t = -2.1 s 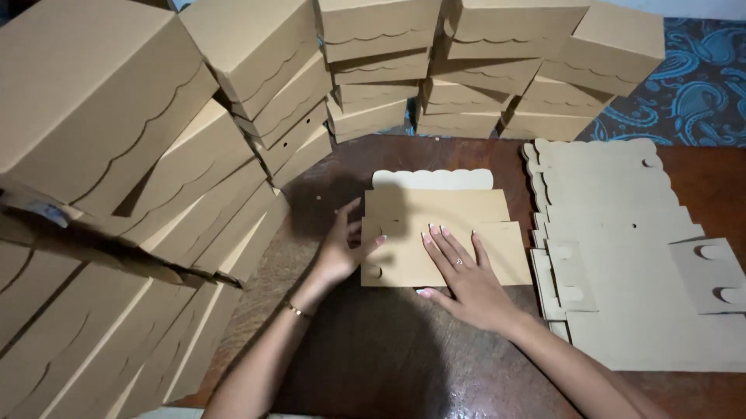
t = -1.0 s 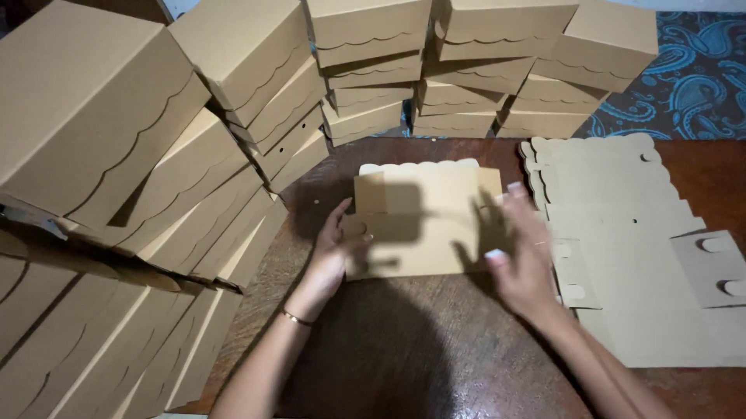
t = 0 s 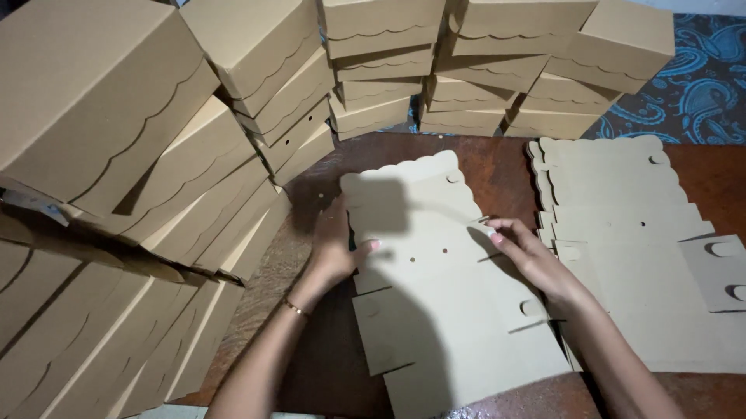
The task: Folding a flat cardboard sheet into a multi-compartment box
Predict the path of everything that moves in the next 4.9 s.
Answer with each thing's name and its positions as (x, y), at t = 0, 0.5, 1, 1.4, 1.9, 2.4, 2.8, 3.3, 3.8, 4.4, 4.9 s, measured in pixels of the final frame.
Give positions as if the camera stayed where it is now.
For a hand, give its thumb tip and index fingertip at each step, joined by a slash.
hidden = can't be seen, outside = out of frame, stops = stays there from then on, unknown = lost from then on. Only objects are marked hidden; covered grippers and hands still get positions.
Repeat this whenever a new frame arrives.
scalloped cardboard box blank: (449, 277) (454, 309) (453, 309) (452, 309) (452, 310) (454, 308) (451, 300) (446, 285) (442, 271) (443, 265) (439, 253)
left hand: (380, 239)/(347, 186) (400, 271)/(386, 205) (409, 273)/(387, 201) (416, 262)/(411, 211) (430, 274)/(409, 207) (434, 274)/(408, 214) (432, 258)/(399, 195) (424, 244)/(382, 186) (433, 268)/(418, 215) (432, 263)/(418, 210) (402, 240)/(372, 191)
right hand: (493, 234)/(491, 222) (490, 231)/(521, 192) (465, 249)/(477, 202) (457, 255)/(464, 212) (457, 255)/(460, 215) (483, 240)/(508, 196) (447, 289)/(461, 231) (435, 281)/(450, 228) (469, 259)/(490, 203) (468, 266)/(477, 236) (443, 277)/(459, 232)

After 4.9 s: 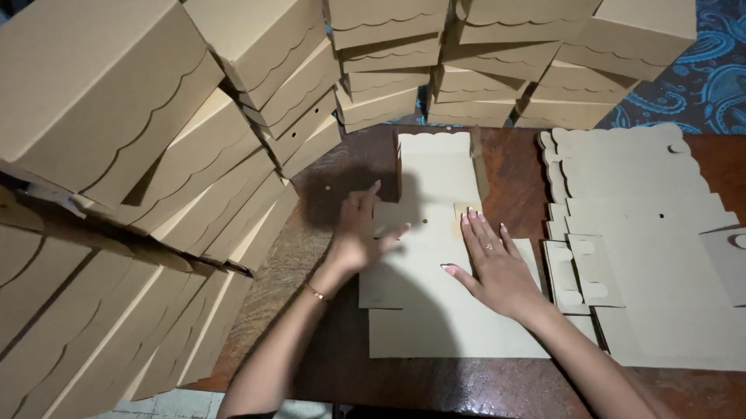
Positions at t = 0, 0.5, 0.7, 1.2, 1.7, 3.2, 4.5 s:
scalloped cardboard box blank: (443, 244) (443, 238) (443, 237) (444, 237) (443, 238) (448, 233) (454, 233)
left hand: (406, 231)/(376, 183) (440, 276)/(425, 220) (437, 273)/(425, 219) (436, 275)/(424, 220) (435, 273)/(423, 220) (420, 263)/(423, 215) (437, 276)/(427, 224)
right hand: (447, 269)/(464, 224) (445, 264)/(462, 218) (445, 263)/(462, 217) (498, 235)/(524, 227) (502, 239)/(509, 224) (458, 261)/(457, 242) (503, 272)/(515, 266)

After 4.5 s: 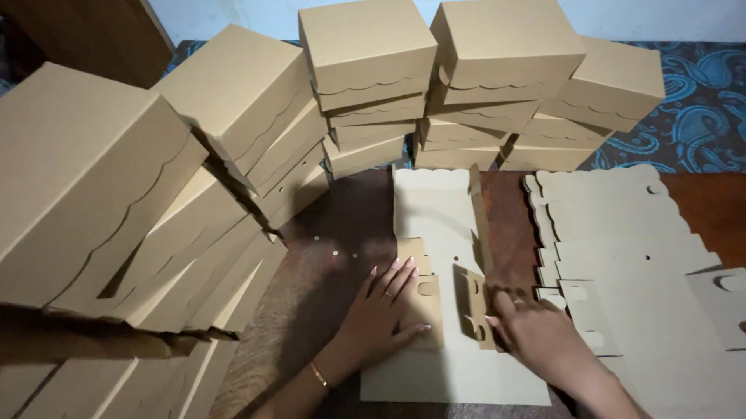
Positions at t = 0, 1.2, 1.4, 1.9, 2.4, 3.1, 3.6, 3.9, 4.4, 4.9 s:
scalloped cardboard box blank: (444, 282) (435, 283) (434, 283) (436, 282) (439, 282) (433, 291) (433, 289) (433, 289) (433, 300) (436, 305)
left hand: (427, 328)/(418, 273) (414, 342)/(390, 298) (414, 346)/(393, 304) (427, 369)/(421, 300) (432, 367)/(425, 306) (450, 383)/(442, 313) (451, 391)/(438, 316) (450, 392)/(438, 317) (456, 400)/(442, 323) (453, 381)/(443, 325)
right hand: (493, 322)/(505, 315) (435, 376)/(440, 364) (437, 375)/(438, 365) (444, 374)/(441, 368) (523, 366)/(519, 363) (433, 370)/(441, 314) (421, 385)/(439, 320) (423, 384)/(440, 321) (437, 400)/(445, 327) (467, 410)/(446, 329)

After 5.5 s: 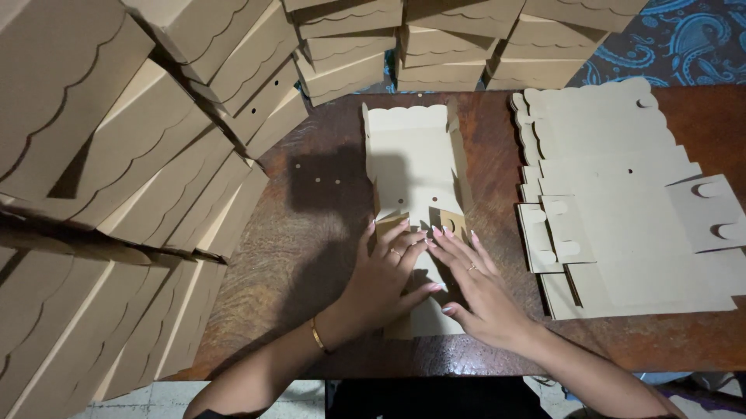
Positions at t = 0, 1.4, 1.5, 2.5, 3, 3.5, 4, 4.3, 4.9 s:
left hand: (439, 290)/(427, 242) (440, 299)/(436, 230) (440, 299)/(437, 230) (441, 299)/(441, 233) (440, 299)/(440, 232) (440, 299)/(437, 230) (438, 307)/(431, 242) (439, 305)/(431, 242) (440, 303)/(434, 233)
right hand: (444, 308)/(429, 243) (445, 310)/(429, 245) (443, 316)/(428, 248) (449, 318)/(439, 250) (447, 319)/(436, 251) (441, 321)/(431, 247) (429, 318)/(429, 244) (427, 317)/(428, 244) (426, 304)/(430, 240)

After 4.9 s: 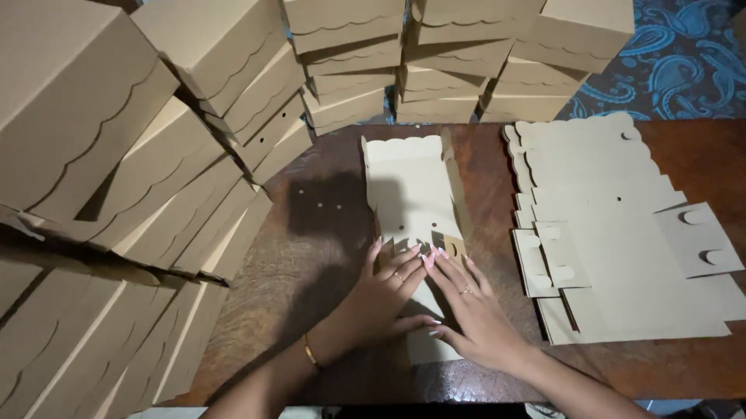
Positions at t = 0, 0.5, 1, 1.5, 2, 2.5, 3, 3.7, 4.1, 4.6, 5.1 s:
scalloped cardboard box blank: (421, 247) (420, 246) (421, 245) (425, 248) (421, 253) (420, 253) (420, 253) (426, 251) (438, 262) (435, 283) (432, 288)
left hand: (438, 326)/(431, 257) (438, 326)/(430, 257) (437, 323)/(431, 258) (437, 320)/(432, 266) (438, 328)/(433, 273) (440, 328)/(435, 265) (442, 328)/(441, 259) (465, 136)/(456, 131) (440, 148)/(447, 141) (446, 179)/(447, 174) (439, 183)/(427, 186)
right hand: (424, 328)/(428, 264) (425, 329)/(427, 264) (427, 329)/(427, 265) (439, 328)/(429, 271) (433, 327)/(431, 270) (445, 328)/(431, 269) (464, 292)/(458, 251) (464, 177)/(473, 177) (473, 178)/(471, 181) (466, 172)/(464, 179) (458, 178)/(457, 183)

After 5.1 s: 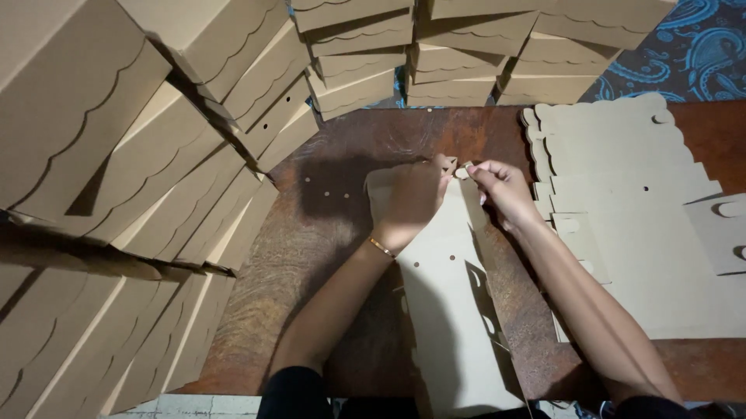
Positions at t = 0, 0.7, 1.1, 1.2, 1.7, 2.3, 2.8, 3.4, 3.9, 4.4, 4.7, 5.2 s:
scalloped cardboard box blank: (441, 284) (433, 277) (429, 279) (428, 279) (427, 280) (425, 286) (423, 285) (423, 287) (421, 286) (420, 287) (419, 287) (460, 258)
left hand: (450, 175)/(437, 178) (448, 178)/(440, 184) (447, 177)/(440, 185) (449, 179)/(441, 187) (457, 187)/(450, 195) (449, 182)/(440, 192) (450, 182)/(441, 191) (444, 189)/(443, 190) (439, 188)/(435, 185) (446, 193)/(442, 186) (449, 192)/(437, 195) (416, 158)/(397, 137)
right hand: (471, 169)/(469, 175) (468, 168)/(465, 175) (464, 170)/(460, 177) (464, 170)/(460, 176) (468, 168)/(468, 175) (459, 185)/(462, 180) (461, 176)/(456, 178) (452, 193)/(459, 184) (456, 188)/(453, 187) (454, 187)/(451, 185) (449, 189)/(453, 189) (500, 164)/(511, 156)

